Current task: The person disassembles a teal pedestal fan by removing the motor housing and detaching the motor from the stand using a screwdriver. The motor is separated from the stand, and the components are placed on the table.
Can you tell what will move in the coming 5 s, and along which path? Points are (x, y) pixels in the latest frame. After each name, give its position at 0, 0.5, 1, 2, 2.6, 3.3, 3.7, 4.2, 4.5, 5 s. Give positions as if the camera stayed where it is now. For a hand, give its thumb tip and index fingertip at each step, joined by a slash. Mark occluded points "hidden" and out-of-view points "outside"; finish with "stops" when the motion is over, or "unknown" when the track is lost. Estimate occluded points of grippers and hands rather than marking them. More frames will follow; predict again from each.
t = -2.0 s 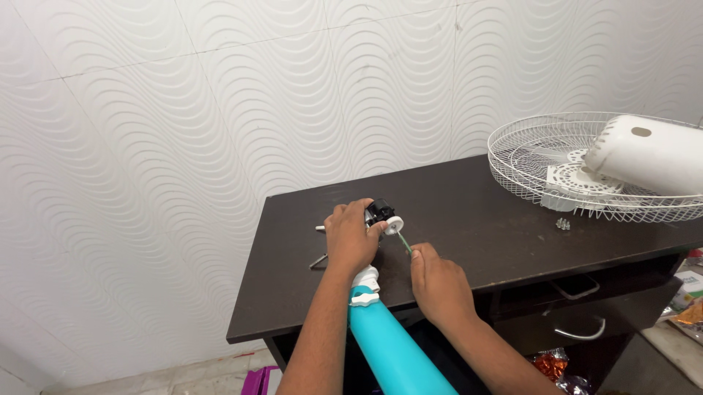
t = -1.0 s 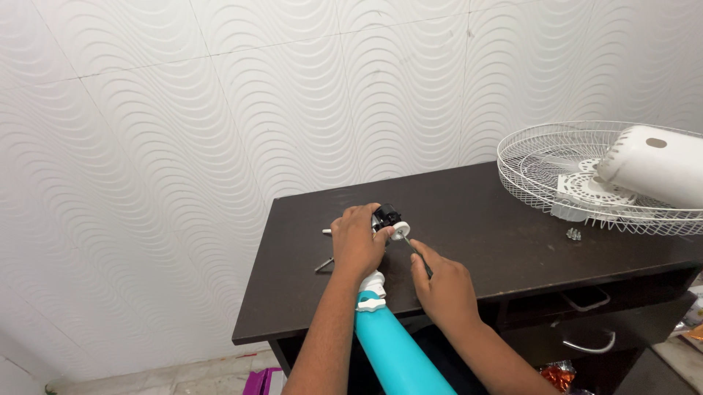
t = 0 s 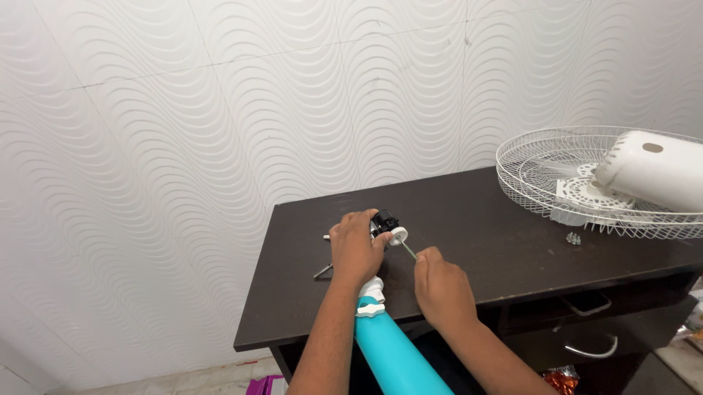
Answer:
right hand: (418, 257)/(418, 264) (421, 255)/(421, 268) (420, 256)/(419, 269) (427, 258)/(422, 272) (427, 257)/(424, 278) (428, 257)/(422, 274) (427, 257)/(422, 274) (427, 257)/(422, 274) (418, 263)/(420, 261) (409, 265)/(418, 260)

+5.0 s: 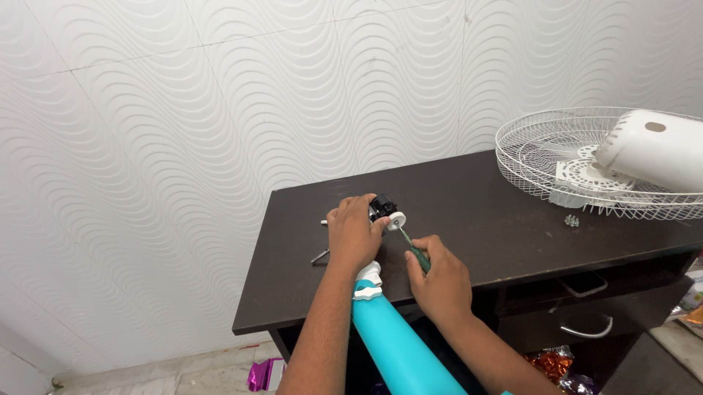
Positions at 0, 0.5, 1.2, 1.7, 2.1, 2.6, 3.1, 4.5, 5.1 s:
green-handled screwdriver: (413, 248) (413, 246) (412, 246) (413, 245) (412, 249) (411, 247) (409, 245) (401, 262) (401, 262)
right hand: (407, 250)/(416, 245) (409, 249)/(413, 244) (414, 244)/(416, 242) (412, 248)/(420, 240) (407, 248)/(414, 252) (408, 251)/(412, 247) (407, 251)/(414, 247) (390, 237)/(405, 237) (394, 226)/(401, 229)

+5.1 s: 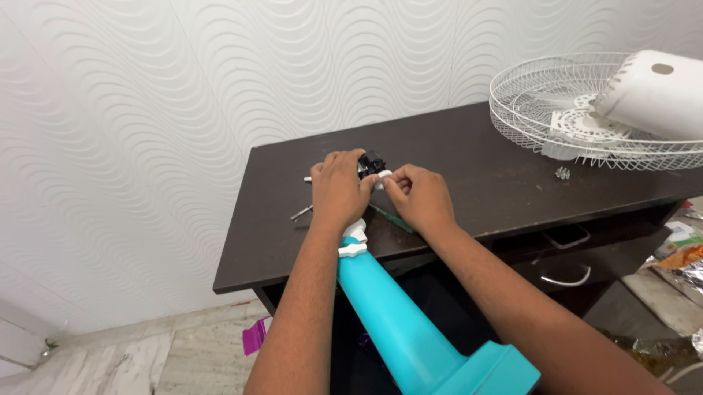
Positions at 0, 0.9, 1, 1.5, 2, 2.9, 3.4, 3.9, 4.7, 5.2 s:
small metal screw: (384, 181) (388, 179) (389, 181) (396, 189) (492, 190) (582, 183) hidden hidden hidden hidden
right hand: (385, 181)/(393, 184) (387, 179)/(394, 184) (389, 180)/(394, 187) (397, 188)/(405, 190) (499, 184)/(498, 186) (580, 184)/(587, 177) (577, 198)/(582, 184) (568, 201)/(573, 186) (388, 222)/(398, 217) (409, 210)/(403, 218)

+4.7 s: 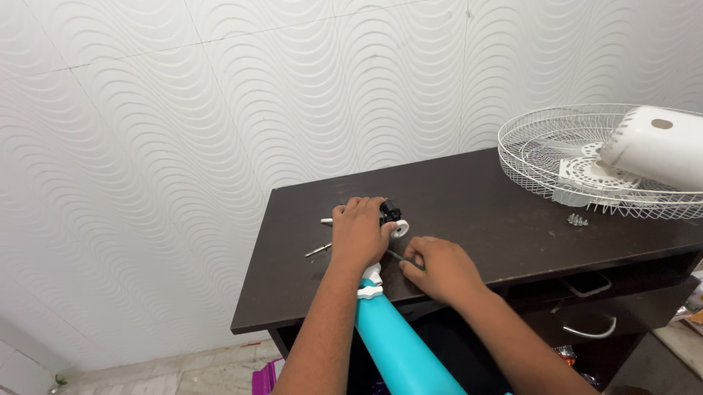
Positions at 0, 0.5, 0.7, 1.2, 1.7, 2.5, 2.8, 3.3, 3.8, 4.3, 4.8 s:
green-handled screwdriver: (408, 261) (414, 257) (417, 259) (419, 256) (421, 254) (410, 261) (406, 257) (399, 250) (394, 249) (398, 255) (400, 260)
left hand: (395, 225)/(382, 201) (397, 227)/(386, 202) (399, 229)/(386, 207) (404, 229)/(387, 205) (408, 225)/(387, 211) (406, 232)/(386, 211) (401, 224)/(380, 210) (392, 219)/(372, 216) stops
right hand: (402, 265)/(412, 260) (423, 254)/(416, 261) (422, 253)/(412, 253) (424, 256)/(417, 252) (427, 255)/(418, 249) (406, 264)/(410, 255) (405, 262)/(411, 255) (405, 252)/(401, 267) (400, 258)/(394, 261) (407, 258)/(405, 269) (398, 265)/(403, 253)

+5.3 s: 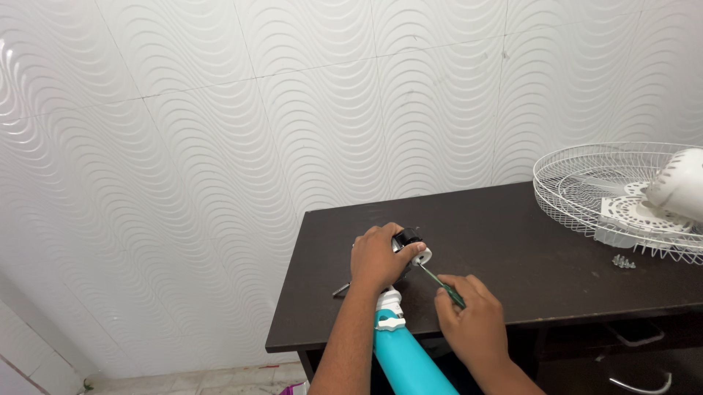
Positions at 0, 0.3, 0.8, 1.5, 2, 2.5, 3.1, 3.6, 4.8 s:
green-handled screwdriver: (443, 285) (443, 289) (439, 288) (441, 287) (442, 289) (442, 291) (444, 290) (444, 291) (449, 301)

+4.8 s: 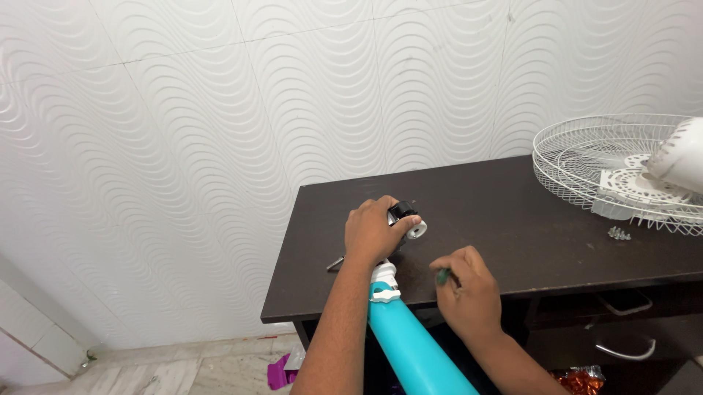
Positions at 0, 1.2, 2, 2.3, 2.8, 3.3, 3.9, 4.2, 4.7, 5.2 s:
green-handled screwdriver: (444, 274) (442, 264) (440, 263) (439, 264) (440, 263) (440, 258) (433, 261) stops
right hand: (439, 270)/(435, 267) (438, 269)/(441, 265) (434, 266)/(439, 258) (433, 266)/(440, 260) (429, 262)/(438, 255) (433, 259)/(436, 260) (427, 263)/(432, 258) (434, 262)/(437, 268) (432, 261)/(442, 254) (427, 266)/(432, 259)

